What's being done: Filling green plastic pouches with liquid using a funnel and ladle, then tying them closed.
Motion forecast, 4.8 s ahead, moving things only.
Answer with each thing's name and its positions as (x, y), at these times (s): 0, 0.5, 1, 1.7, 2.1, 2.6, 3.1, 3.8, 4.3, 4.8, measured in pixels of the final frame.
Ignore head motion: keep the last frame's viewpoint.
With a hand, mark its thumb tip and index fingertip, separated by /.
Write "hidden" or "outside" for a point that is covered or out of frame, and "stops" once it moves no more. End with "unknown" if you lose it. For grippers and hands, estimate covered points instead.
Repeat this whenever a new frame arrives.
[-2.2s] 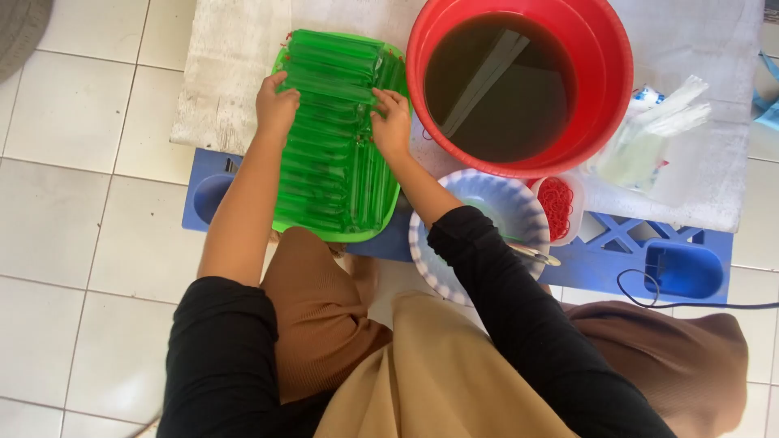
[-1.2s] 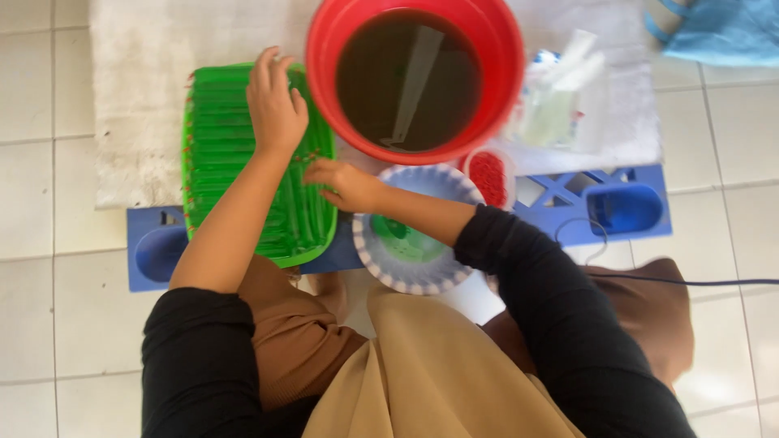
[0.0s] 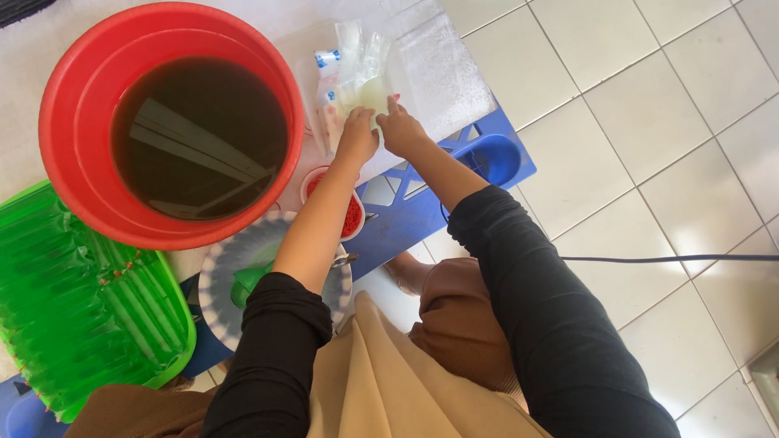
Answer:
clear plastic pouch: hidden hidden hidden (357, 116) (369, 113) (326, 114) (231, 176) (201, 287) (178, 296) (169, 288)
green plastic funnel: (250, 285) (250, 285) (250, 285) (250, 285) (250, 285) (250, 285) (250, 285) (250, 285) (251, 286) (234, 255)
left hand: (375, 130)/(372, 112) (375, 118)/(367, 107) (355, 124)/(354, 118) (361, 115)/(361, 111) (382, 145)/(379, 140) (339, 122)/(342, 132) (239, 227)/(252, 237) (180, 267)/(176, 267) (144, 274)/(149, 269) (142, 284)/(146, 274)
right hand: (390, 135)/(383, 123) (382, 121)/(377, 112) (379, 129)/(367, 103) (354, 105)/(363, 99) (382, 75)/(380, 79) (328, 91)/(334, 109) (223, 154)/(221, 153) (184, 275)/(193, 251) (282, 283)/(257, 278) (258, 270)/(262, 251)

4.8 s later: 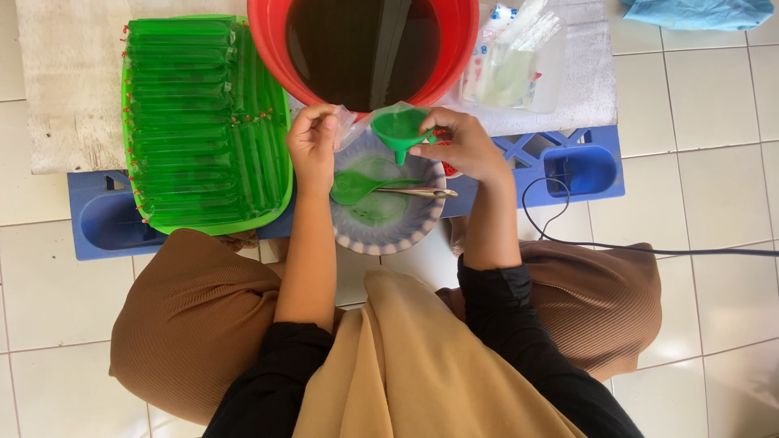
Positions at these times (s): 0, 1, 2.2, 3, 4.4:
clear plastic pouch: (344, 129) (367, 142) (368, 163) (359, 160) (358, 131)
green plastic funnel: (400, 129) (410, 96) (397, 103) (359, 112) (347, 94)
green plastic ladle: (357, 186) (357, 186) (357, 186) (357, 186) (403, 46)
left hand: (330, 114)/(334, 108) (355, 124)/(360, 132) (369, 127)/(374, 124) (357, 139)/(355, 127) (354, 116)/(356, 110)
right hand: (413, 151)/(420, 138) (428, 116)/(431, 114) (405, 129)/(417, 118) (389, 166)/(382, 143) (427, 46)/(423, 51)

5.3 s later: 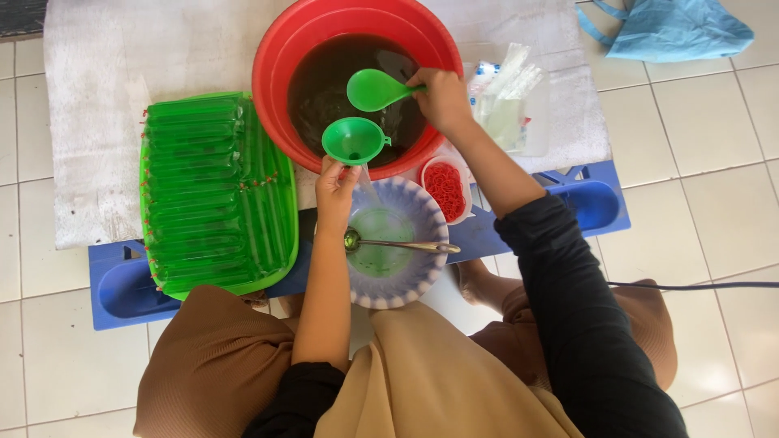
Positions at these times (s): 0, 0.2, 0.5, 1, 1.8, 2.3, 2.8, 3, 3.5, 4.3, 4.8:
clear plastic pouch: (366, 185) (375, 187) (384, 191) (386, 200) (374, 196) (368, 192) (367, 192) (368, 194) (369, 202) (365, 205) (360, 196)
green plastic funnel: (353, 140) (363, 140) (378, 154) (378, 167) (364, 156) (353, 150) (355, 149) (357, 148) (368, 167) (366, 161) (351, 150)
green plastic ladle: (379, 90) (389, 90) (398, 135) (395, 158) (405, 91) (390, 117) (365, 108) (371, 90) (382, 140) (387, 114) (397, 115)
left hand: (357, 165)/(359, 153) (367, 165)/(368, 156) (380, 172)/(382, 160) (383, 182)/(383, 173) (370, 177)/(367, 169) (362, 172)/(361, 166) (363, 172)/(362, 164) (366, 171)/(362, 158) (373, 181)/(371, 172) (368, 185)/(368, 178) (362, 172)/(357, 164)
right hand: (417, 93)/(408, 84) (436, 90)/(426, 84) (450, 124)/(434, 120) (450, 129)/(430, 131) (451, 104)/(437, 87) (423, 118)/(415, 113) (398, 114)/(390, 108) (412, 95)/(403, 86) (435, 132)/(420, 124) (441, 113)/(428, 104) (430, 110)/(422, 110)

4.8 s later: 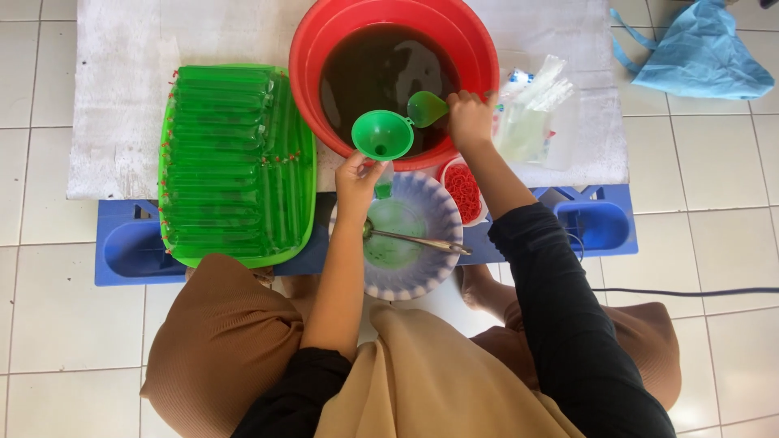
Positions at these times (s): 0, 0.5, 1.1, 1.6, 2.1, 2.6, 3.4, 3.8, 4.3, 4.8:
clear plastic pouch: (383, 183) (383, 180) (386, 188) (388, 194) (389, 195) (388, 192) (386, 186) (386, 185) (390, 190) (397, 197)
green plastic funnel: (382, 135) (383, 128) (392, 136) (389, 155) (391, 156) (392, 151) (384, 136) (383, 135) (395, 140) (401, 156)
green plastic ladle: (427, 108) (398, 105) (418, 81) (415, 128) (415, 128) (411, 121) (421, 110) (398, 110) (431, 81) (422, 129)
left hand: (390, 159)/(386, 150) (389, 152)/(387, 147) (395, 161)/(393, 155) (393, 169)/(383, 149) (396, 170)/(385, 150) (396, 169)/(385, 148) (391, 160)/(377, 139) (391, 160)/(377, 138) (401, 166)/(386, 146) (406, 172)/(395, 154)
right hand: (459, 108)/(452, 107) (429, 115)/(425, 108) (461, 92)/(456, 84) (462, 129)/(453, 121) (466, 129)/(456, 121) (463, 122)/(452, 114) (459, 118)/(448, 112) (429, 119)/(422, 112) (477, 92)/(468, 82) (470, 131)/(461, 124)

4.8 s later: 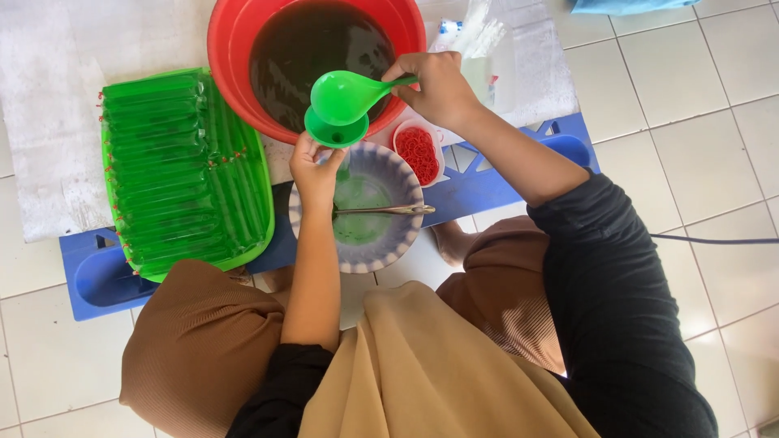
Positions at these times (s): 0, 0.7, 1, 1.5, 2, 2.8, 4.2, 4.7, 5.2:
green plastic ladle: (347, 96) (345, 103) (348, 101) (348, 97) (345, 87) (368, 70) (343, 66) (359, 99) (358, 96)
right hand: (395, 88)/(383, 82) (391, 93)/(380, 87) (395, 88)/(383, 84) (396, 85)/(386, 78) (397, 76)/(382, 68) (403, 62)/(394, 59) (395, 68)/(386, 59) (410, 94)/(398, 88) (412, 88)/(396, 82)

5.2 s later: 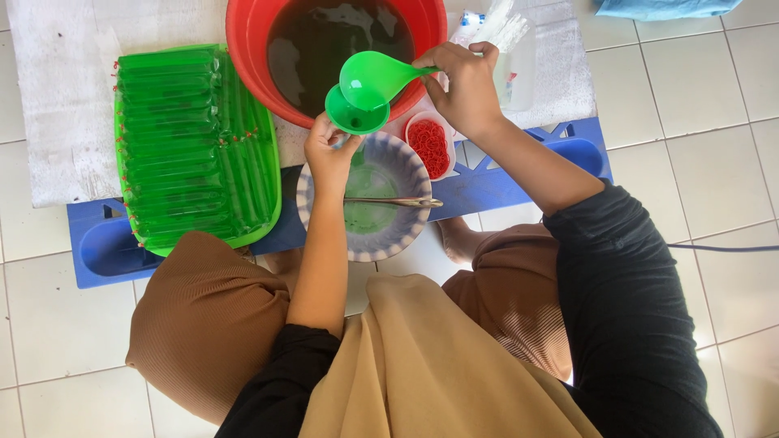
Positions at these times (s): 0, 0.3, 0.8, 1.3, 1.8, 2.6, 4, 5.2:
green plastic ladle: (376, 79) (369, 78) (388, 56) (371, 71) (351, 76) (367, 69) (388, 59) (349, 72)
right hand: (431, 75)/(416, 67) (420, 70)/(406, 63) (435, 53)/(418, 48) (403, 60)/(396, 62) (385, 79)/(380, 72) (417, 70)/(406, 59) (436, 55)/(418, 49) (386, 76)/(379, 69)

